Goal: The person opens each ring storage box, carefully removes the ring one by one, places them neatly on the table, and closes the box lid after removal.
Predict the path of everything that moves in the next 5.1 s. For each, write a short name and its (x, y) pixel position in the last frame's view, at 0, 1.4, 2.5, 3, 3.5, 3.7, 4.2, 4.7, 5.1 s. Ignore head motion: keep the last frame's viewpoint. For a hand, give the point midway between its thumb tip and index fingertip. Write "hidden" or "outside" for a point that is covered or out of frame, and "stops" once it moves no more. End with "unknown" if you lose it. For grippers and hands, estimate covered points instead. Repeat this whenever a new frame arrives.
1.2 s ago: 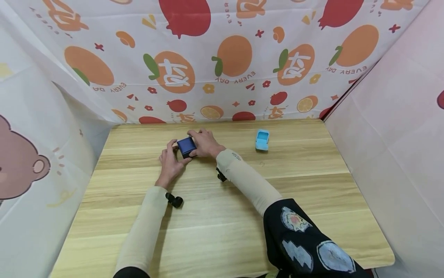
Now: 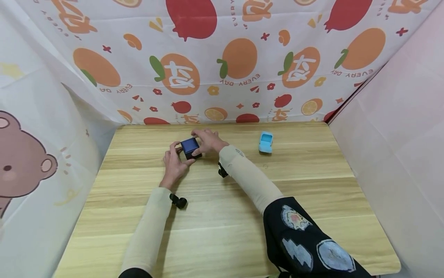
right hand: (180, 144) (178, 139) (178, 138) (177, 136) (177, 135) (177, 133) (178, 132) (180, 129) (180, 128)

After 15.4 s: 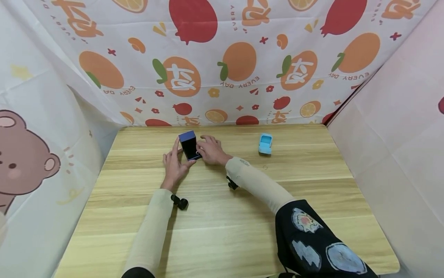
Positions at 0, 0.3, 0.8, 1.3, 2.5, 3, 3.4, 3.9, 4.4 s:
small silver ring: (197, 152) (199, 154) (200, 159) (200, 165) (199, 169) stops
right hand: (187, 151) (188, 153) (189, 159) (189, 164) (189, 168) (189, 167) (189, 167) (190, 163) (192, 155)

